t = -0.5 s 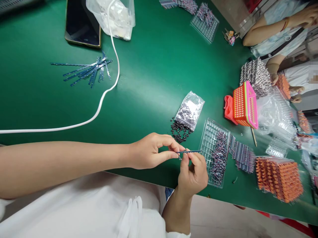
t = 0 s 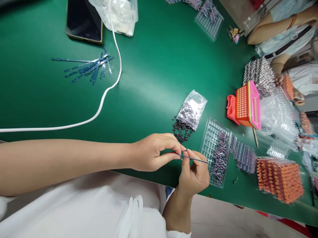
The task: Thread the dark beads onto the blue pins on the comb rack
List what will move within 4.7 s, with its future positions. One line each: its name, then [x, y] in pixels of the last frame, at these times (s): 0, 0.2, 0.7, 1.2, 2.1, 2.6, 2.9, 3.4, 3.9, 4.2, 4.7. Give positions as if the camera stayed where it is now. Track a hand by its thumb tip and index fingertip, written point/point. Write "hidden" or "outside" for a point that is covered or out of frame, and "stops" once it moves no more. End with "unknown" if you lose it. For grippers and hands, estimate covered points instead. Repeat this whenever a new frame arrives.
thin blue strip: [194, 159] [191, 151] [194, 158] [191, 138] [194, 142] [195, 144] [192, 139] [191, 139] [192, 141] [192, 144] [191, 144]
small wire pin with dark beads: [181, 157] [180, 156] [180, 155] [183, 151] [181, 153] [181, 153] [180, 155] [179, 156] stops
left hand: [177, 155]/[181, 160] [178, 154]/[180, 157] [177, 154]/[181, 159] [180, 148]/[179, 150] [179, 151]/[176, 153] [178, 150]/[178, 152] [179, 152]/[176, 154] [177, 153]/[175, 154] stops
right hand: [185, 154]/[188, 152] [185, 153]/[186, 153] [184, 153]/[185, 150] [184, 155]/[184, 154] [183, 156]/[182, 155] [182, 157]/[181, 155] [182, 157]/[181, 156] [182, 157]/[180, 156] [180, 157]/[180, 156] stops

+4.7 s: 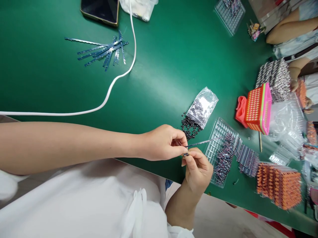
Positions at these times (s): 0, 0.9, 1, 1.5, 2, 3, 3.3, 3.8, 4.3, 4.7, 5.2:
thin blue strip: [202, 143] [201, 145] [200, 146] [198, 146] [204, 140] [201, 146] [202, 153] [200, 137] [195, 128] [198, 129] [201, 126]
left hand: [185, 151]/[183, 153] [185, 155]/[180, 157] [184, 156]/[180, 158] [184, 155]/[178, 157] [190, 151]/[185, 152] [188, 153]/[181, 156] [189, 157]/[182, 160] [191, 147]/[183, 148] [189, 137]/[184, 139] stops
right hand: [187, 155]/[186, 155] [183, 157]/[184, 156] [183, 158]/[184, 157] [182, 156]/[183, 155] [190, 154]/[188, 151] [190, 157]/[185, 155] [191, 160]/[187, 159] [243, 137]/[238, 137] [208, 158]/[206, 151] [190, 149]/[187, 146] [190, 147]/[187, 141]

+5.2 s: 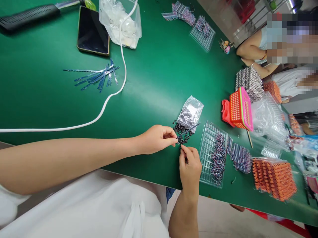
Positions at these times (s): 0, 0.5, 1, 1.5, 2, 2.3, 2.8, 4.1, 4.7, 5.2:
thin blue strip: [189, 130] [189, 131] [191, 134] [194, 142] [195, 148] [194, 148] [192, 136] stops
left hand: [178, 141]/[175, 144] [178, 141]/[176, 144] [183, 150]/[180, 151] [181, 152]/[182, 154] [181, 152]/[183, 153] [181, 152]/[183, 154] [182, 148]/[180, 150] [181, 150]/[178, 154] stops
right hand: [184, 151]/[180, 146] [183, 151]/[181, 152] [186, 154]/[185, 155] [185, 154]/[187, 153] [184, 154]/[186, 151] [183, 154]/[185, 151] [185, 156]/[184, 155] [184, 155]/[182, 155] stops

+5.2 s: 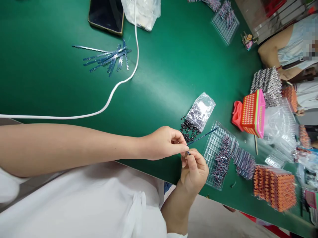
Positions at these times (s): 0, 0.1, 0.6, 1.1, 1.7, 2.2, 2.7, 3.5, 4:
thin blue strip: [202, 136] [203, 136] [202, 137] [201, 140] [200, 144] [199, 145] [197, 139] [191, 138] [192, 136]
small wire pin with dark beads: [188, 153] [188, 153] [187, 153] [185, 155] [182, 156] [181, 155] [185, 150] [183, 147] [191, 151]
left hand: [189, 149]/[185, 152] [189, 149]/[185, 152] [188, 150]/[184, 153] [187, 152]/[182, 155] [182, 152]/[180, 156] [182, 152]/[179, 157] [187, 149]/[184, 150] [187, 144]/[177, 147] [190, 143]/[179, 145]
right hand: [190, 155]/[187, 154] [190, 155]/[187, 154] [189, 154]/[187, 153] [186, 156]/[185, 155] [183, 156]/[183, 154] [182, 154]/[182, 153] [186, 150]/[184, 148] [184, 151]/[181, 153] [201, 160]/[196, 159]

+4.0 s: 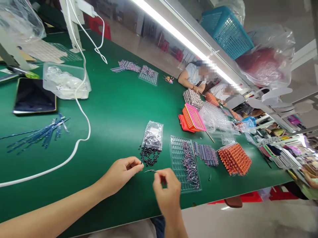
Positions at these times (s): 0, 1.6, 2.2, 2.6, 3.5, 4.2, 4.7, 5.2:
thin blue strip: [147, 159] [45, 130] hidden hidden hidden hidden hidden hidden
comb-like sheet of blue pins: [208, 155] [208, 155] [208, 155] [204, 152] [207, 153] [218, 154] [182, 188] [161, 179]
left hand: [145, 165]/[139, 172] [41, 137]/[49, 138] unknown
right hand: [161, 173]/[158, 175] [150, 183]/[144, 181] [215, 167]/[212, 167] [207, 159]/[206, 148] [206, 152]/[202, 143] [223, 155]/[218, 151] [192, 181]/[187, 172] [201, 176]/[201, 172]

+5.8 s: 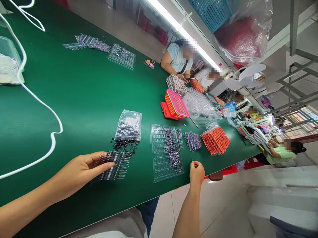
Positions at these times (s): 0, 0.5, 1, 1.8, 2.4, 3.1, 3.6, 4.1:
comb-like sheet of blue pins: [115, 165] [115, 166] [109, 173] [105, 181] [108, 166] [113, 169] [104, 182] [104, 181]
single thin wire pin: [194, 164] [190, 164] [183, 165] stops
left hand: [111, 164]/[120, 158] [113, 165]/[117, 166] [117, 169]/[117, 169] [114, 168]/[115, 166] [109, 152]/[115, 155] [112, 167]/[117, 150] [113, 166]/[115, 164] [113, 165]/[115, 165]
right hand: [194, 161]/[193, 163] [191, 165]/[191, 167] [141, 170]/[145, 158] [127, 163]/[126, 162] [121, 177]/[116, 178] [133, 161]/[136, 152] [126, 164]/[127, 163] [125, 161]/[124, 164]

